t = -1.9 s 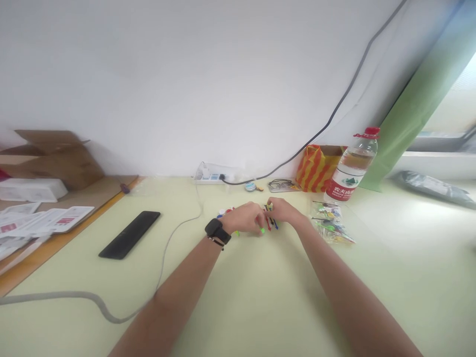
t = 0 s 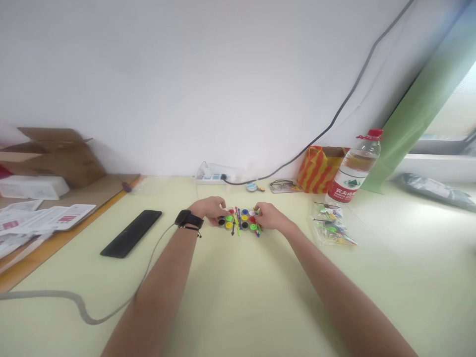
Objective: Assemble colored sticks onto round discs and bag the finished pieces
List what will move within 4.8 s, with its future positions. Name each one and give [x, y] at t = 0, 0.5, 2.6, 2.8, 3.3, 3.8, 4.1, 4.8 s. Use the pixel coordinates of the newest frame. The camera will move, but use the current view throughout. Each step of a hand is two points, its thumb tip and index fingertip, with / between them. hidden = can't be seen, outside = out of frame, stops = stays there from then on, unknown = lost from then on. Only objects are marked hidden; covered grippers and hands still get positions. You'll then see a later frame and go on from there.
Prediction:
clear plastic bag: [327, 213] [327, 213] hidden [296, 204] [290, 205] [295, 197] [307, 190] [286, 181]
black disc: hidden hidden hidden hidden [279, 209] [285, 214] [285, 220] [284, 235]
left hand: [232, 217]/[225, 211] [233, 207]/[231, 203] [244, 191]/[244, 189] [258, 199]/[259, 194] [286, 217]/[281, 197] [292, 229]/[288, 215] [290, 233]/[287, 220] [285, 233]/[285, 219]

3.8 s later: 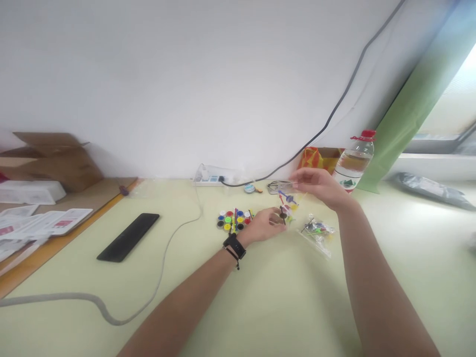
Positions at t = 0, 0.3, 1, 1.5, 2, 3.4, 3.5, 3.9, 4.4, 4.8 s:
clear plastic bag: [290, 197] [302, 191] [283, 182] [276, 187] hidden hidden hidden hidden hidden hidden
black disc: [283, 215] [282, 221] [282, 235] [283, 232] [260, 193] [270, 196] [270, 196] [264, 205] [261, 212] [261, 215]
black stick: hidden [281, 235] [282, 236] [280, 231] [259, 192] [272, 198] [272, 198] [271, 198] [280, 213] [280, 213]
white stick: hidden hidden hidden hidden [288, 241] [288, 241] [288, 241] [288, 241] [289, 242] [280, 248]
left hand: [289, 230]/[286, 216] [288, 233]/[285, 221] [283, 234]/[283, 219] [282, 230]/[291, 221] [264, 190]/[264, 188] [272, 201]/[276, 198] [271, 202]/[274, 200] [268, 213]/[269, 211] [263, 219]/[264, 217] [263, 214]/[265, 210]
right hand: [293, 187]/[291, 182] [305, 176]/[304, 176] [289, 171]/[287, 167] [285, 182]/[283, 179] [282, 228]/[280, 232] [274, 200]/[275, 200] [273, 201]/[274, 200] [273, 206]/[269, 206] [293, 238]/[284, 238] [289, 246]/[284, 242]

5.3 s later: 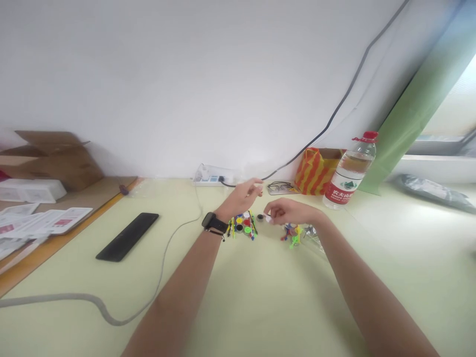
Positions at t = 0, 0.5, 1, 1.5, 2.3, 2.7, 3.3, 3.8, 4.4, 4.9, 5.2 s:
white disc: [269, 218] [273, 200] [271, 206] [266, 216] stops
white stick: [269, 216] [275, 199] [277, 199] [284, 217] [279, 215] hidden hidden hidden hidden hidden hidden
blue disc: [289, 231] [289, 231] [289, 231] [289, 231] [293, 233] [283, 204] [266, 194] [268, 194] [269, 198] [267, 219] [262, 224]
blue stick: hidden [289, 229] [289, 229] [290, 231] [292, 235] [277, 204] [266, 194] [270, 196] [271, 196] [277, 207] [282, 214]
left hand: [264, 190]/[266, 190] [275, 207]/[279, 204] [273, 213]/[272, 211] [269, 222]/[270, 220] [265, 218]/[265, 212] [267, 204]/[267, 201] [270, 197]/[274, 195] [271, 198]/[274, 194] [269, 204]/[273, 200] [267, 224]/[268, 220] [262, 229]/[264, 222]
right hand: [273, 226]/[268, 221] [275, 205]/[275, 203] [277, 205]/[277, 206] [290, 223]/[286, 223] [296, 230]/[292, 229] [285, 205]/[286, 205] [270, 189]/[268, 192] [270, 194]/[267, 194] [271, 203]/[272, 201] [281, 213]/[277, 210] [292, 230]/[296, 225]

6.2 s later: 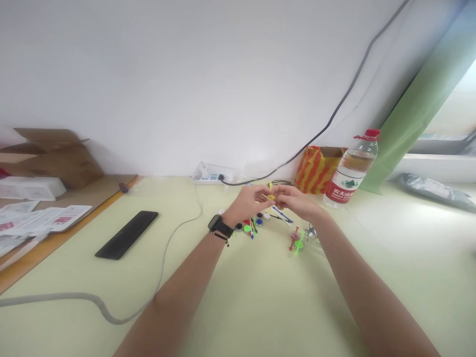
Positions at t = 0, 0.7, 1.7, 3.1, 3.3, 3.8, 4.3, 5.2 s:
yellow disc: [271, 197] [273, 199] [279, 225] [268, 222] stops
yellow stick: [271, 190] [274, 201] [286, 205] hidden [279, 214] stops
red disc: [295, 236] [295, 236] [295, 236] [286, 216] [279, 203] [269, 193] [267, 203] [262, 227]
red stick: [293, 240] [293, 240] [293, 240] [281, 215] [274, 199] [269, 191] [272, 202] [275, 218]
left hand: [277, 204]/[276, 198] [277, 197]/[274, 194] [280, 229]/[279, 229] [263, 225]/[263, 212] [270, 216]/[269, 200] [269, 199]/[274, 194] [271, 212]/[270, 211] [265, 231]/[266, 217]
right hand: [276, 202]/[273, 198] [272, 197]/[270, 199] [283, 212]/[281, 206] [284, 221]/[291, 217] [277, 209]/[284, 206] [271, 193]/[270, 191] [273, 205]/[269, 205] [303, 249]/[296, 242]

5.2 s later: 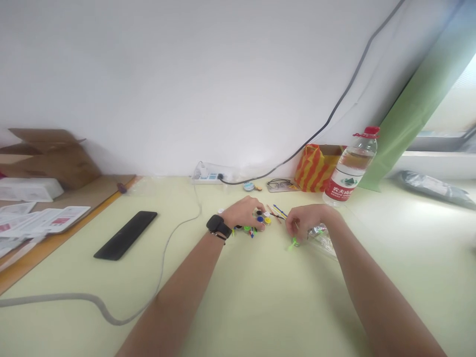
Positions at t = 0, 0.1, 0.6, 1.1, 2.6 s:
green disc: [294, 241] [293, 241] [278, 207] [274, 204] [270, 222]
green stick: [291, 245] [289, 243] [278, 202] [276, 204] [275, 213]
left hand: [264, 230]/[265, 216] [263, 230]/[264, 217] [277, 213]/[277, 203] [277, 210]/[275, 208] [273, 230]/[272, 219]
right hand: [302, 248]/[296, 240] [301, 246]/[295, 240] [280, 207]/[282, 207] [278, 205]/[276, 204] [274, 215]/[267, 212]

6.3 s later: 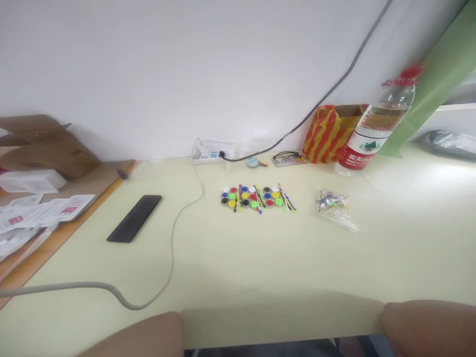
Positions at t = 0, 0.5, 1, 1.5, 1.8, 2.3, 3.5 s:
clear plastic bag: [334, 208] [334, 208] [334, 208] [329, 198] [326, 187] [331, 159] hidden

